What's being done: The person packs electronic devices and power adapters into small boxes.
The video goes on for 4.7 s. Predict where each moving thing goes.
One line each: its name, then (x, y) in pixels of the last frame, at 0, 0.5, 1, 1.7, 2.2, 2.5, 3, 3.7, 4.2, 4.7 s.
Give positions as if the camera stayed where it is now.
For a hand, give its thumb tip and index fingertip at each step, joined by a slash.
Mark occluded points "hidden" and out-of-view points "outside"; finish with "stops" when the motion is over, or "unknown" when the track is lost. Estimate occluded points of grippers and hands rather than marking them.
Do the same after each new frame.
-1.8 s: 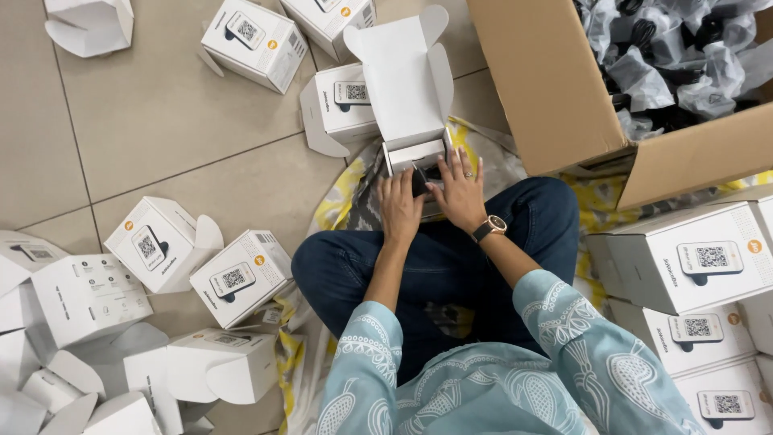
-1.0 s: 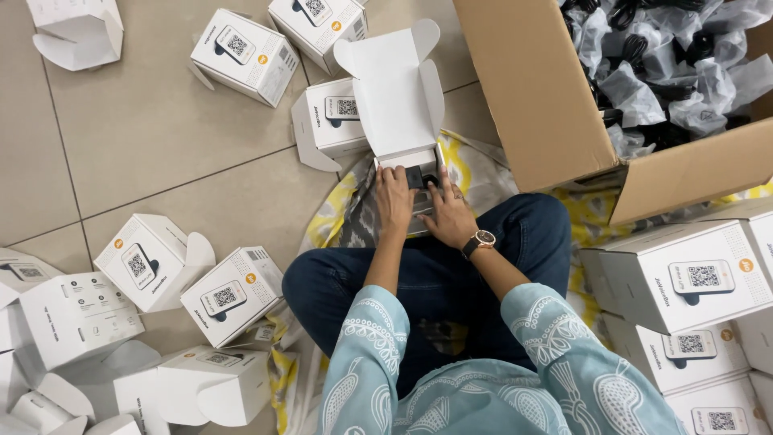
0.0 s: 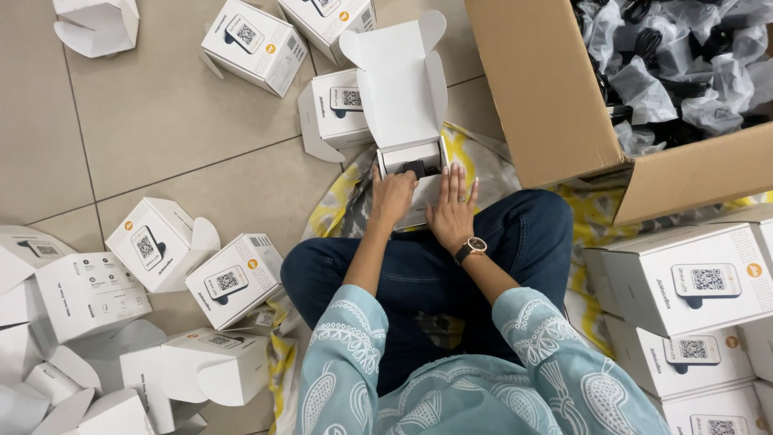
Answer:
white product box: (409, 160) (411, 161) (412, 162) (414, 163) (418, 164) (419, 165) (429, 182) (427, 185) (426, 189) (416, 189)
left hand: (417, 181)/(411, 183) (418, 171)/(411, 174) (417, 200)/(418, 165) (410, 186)/(412, 159) (414, 136)/(381, 116) (419, 181)/(386, 156) (411, 214)/(411, 206) (416, 217)/(410, 207) (429, 242)/(413, 215) (400, 186)/(372, 167)
right hand: (428, 207)/(449, 168) (427, 208)/(444, 171) (433, 209)/(439, 175) (432, 209)/(437, 175) (432, 208)/(439, 176) (433, 208)/(439, 175) (464, 185)/(465, 182) (457, 203)/(455, 194) (442, 236)/(444, 217) (444, 168)/(453, 143)

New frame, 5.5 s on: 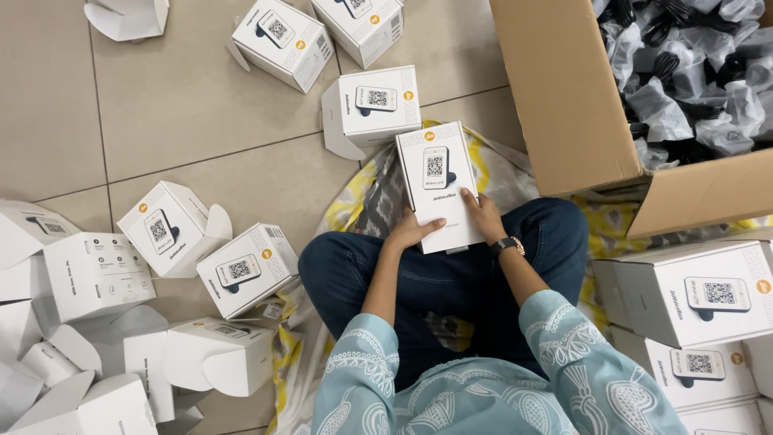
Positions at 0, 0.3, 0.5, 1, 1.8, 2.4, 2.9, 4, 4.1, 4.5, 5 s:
white product box: (438, 187) (438, 187) (438, 187) (440, 181) (439, 168) (432, 164) (672, 285) (720, 374) (720, 377) (716, 377) (687, 380)
left hand: (443, 221)/(424, 206) (444, 223)/(434, 207) (443, 220)/(418, 202) (443, 227)/(416, 196) (431, 214)/(400, 198) (417, 195)/(401, 191) (673, 345)/(652, 274) (700, 405)/(675, 364) (686, 366)/(648, 330) (693, 350)/(659, 281) (561, 247)/(559, 231)
right hand: (464, 189)/(469, 200) (463, 191)/(469, 200) (463, 193)/(472, 189) (458, 199)/(471, 194) (452, 211)/(464, 206) (467, 191)/(458, 200) (670, 370)/(640, 359) (731, 432)/(715, 416) outside/(717, 417) (734, 432)/(714, 414) (660, 324)/(669, 313)

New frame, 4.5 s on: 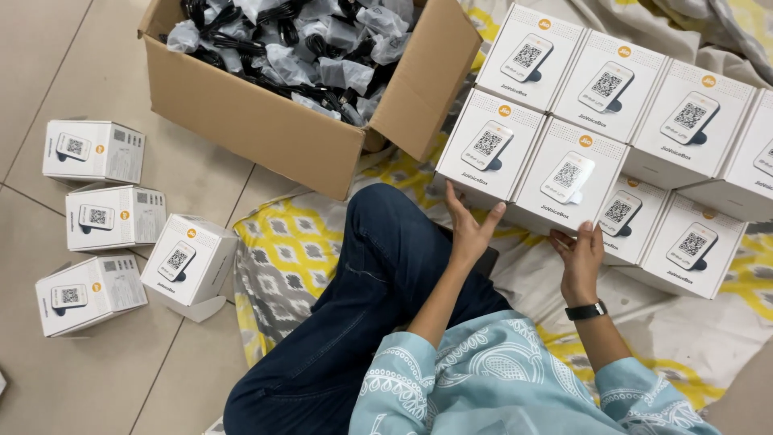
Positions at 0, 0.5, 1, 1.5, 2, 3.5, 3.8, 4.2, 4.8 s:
white product box: (568, 181) (555, 205) stops
white product box: (188, 265) (188, 265) (188, 265) (185, 256) (224, 261) (247, 268) (243, 260) (244, 260) (251, 257)
white product box: hidden hidden hidden hidden (192, 344) (192, 344) (192, 344) (170, 363) (172, 363)
left hand: (502, 207)/(447, 182) (354, 242)/(347, 230) (182, 311)/(184, 325) (178, 309)/(196, 299) (252, 294)/(254, 290) (222, 242)/(178, 245) (238, 282)/(213, 280) (223, 333)/(187, 329) (273, 267)/(232, 245)
right hand: (589, 222)/(577, 216) (454, 224)/(451, 212) (219, 279)/(213, 266) (192, 240)/(203, 230) (194, 210)/(198, 194) (308, 298)/(289, 280) (295, 304)/(269, 286) stops

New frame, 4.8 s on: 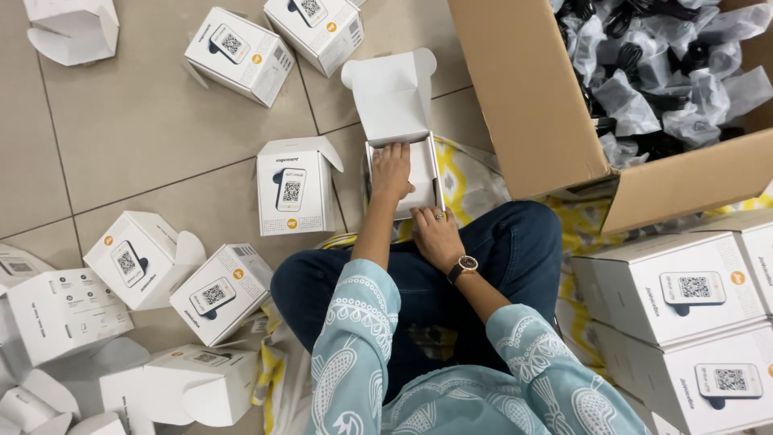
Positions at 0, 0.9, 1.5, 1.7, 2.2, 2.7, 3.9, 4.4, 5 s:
left hand: (412, 189)/(404, 141) (413, 203)/(412, 201) (428, 216)/(406, 205) (432, 210)/(415, 209) (421, 199)/(409, 203) (418, 202)/(405, 199) (418, 222)/(393, 195) (396, 189)/(394, 184) (399, 193)/(395, 188)

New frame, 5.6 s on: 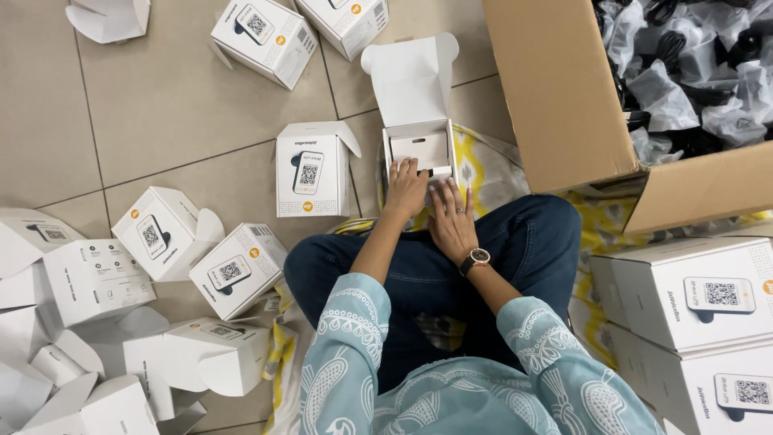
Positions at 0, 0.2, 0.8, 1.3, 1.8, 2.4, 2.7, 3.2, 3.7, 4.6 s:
coiled black cable: (672, 48) (672, 48) (672, 48) (672, 48) (672, 48) (672, 48) (672, 48) (680, 43) (447, 139) (405, 158)
power adapter in translucent bag: (662, 98) (662, 98) (662, 98) (662, 98) (662, 98) (662, 98) (682, 89) (694, 83) (685, 94) (442, 185)
left hand: (421, 189)/(423, 173) (427, 189)/(423, 174) (430, 172)/(420, 177) (430, 164)/(428, 156) (648, 151)/(654, 121) (642, 127)/(632, 120) (635, 120)/(626, 115) (684, 90)/(689, 53) (463, 171)/(458, 138) (424, 203)/(427, 201)
right hand: (430, 220)/(433, 186) (429, 221)/(435, 188) (431, 218)/(435, 195) (431, 222)/(435, 196) (695, 97)/(715, 83) (689, 99)/(696, 100) (717, 91)/(723, 96) (714, 96)/(719, 84) (690, 99)/(691, 88) (457, 177)/(454, 163)

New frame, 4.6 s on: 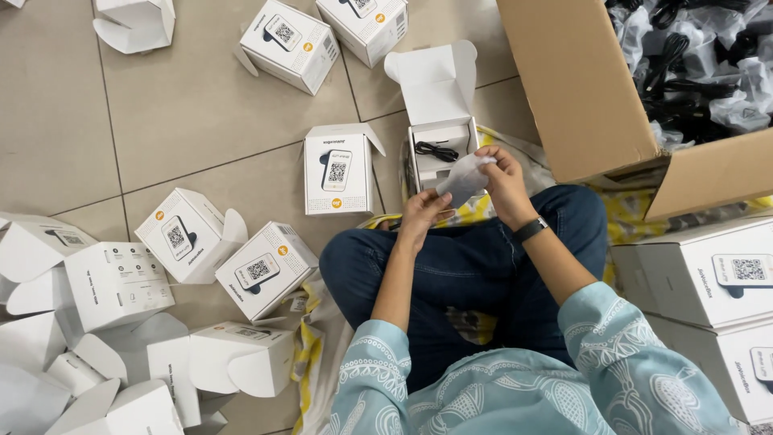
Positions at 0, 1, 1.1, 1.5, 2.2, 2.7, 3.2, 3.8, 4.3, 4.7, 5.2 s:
coiled black cable: (436, 151) (436, 151) (436, 151) (436, 151) (424, 142) (419, 145) (421, 141) (459, 140) stops
power adapter in translucent bag: (464, 178) (460, 165) (462, 165) (461, 170) (425, 181) (422, 176) (429, 178) (430, 177) (440, 163) stops
left hand: (447, 195)/(448, 194) (440, 191)/(442, 192) (441, 191)/(446, 191) (451, 195)/(417, 161) (439, 189)/(420, 175) (435, 184)/(407, 167) (441, 187)/(416, 171) (439, 186)/(415, 160) (436, 170)/(437, 150) (434, 168)/(436, 142) (436, 164)/(426, 145)
right hand: (482, 166)/(479, 154) (447, 185)/(445, 180) (448, 185)/(445, 182) (452, 190)/(458, 182) (444, 151)/(444, 147) (435, 153)/(437, 149) (440, 166)/(443, 155) (451, 213)/(463, 165) (451, 220)/(461, 169) stops

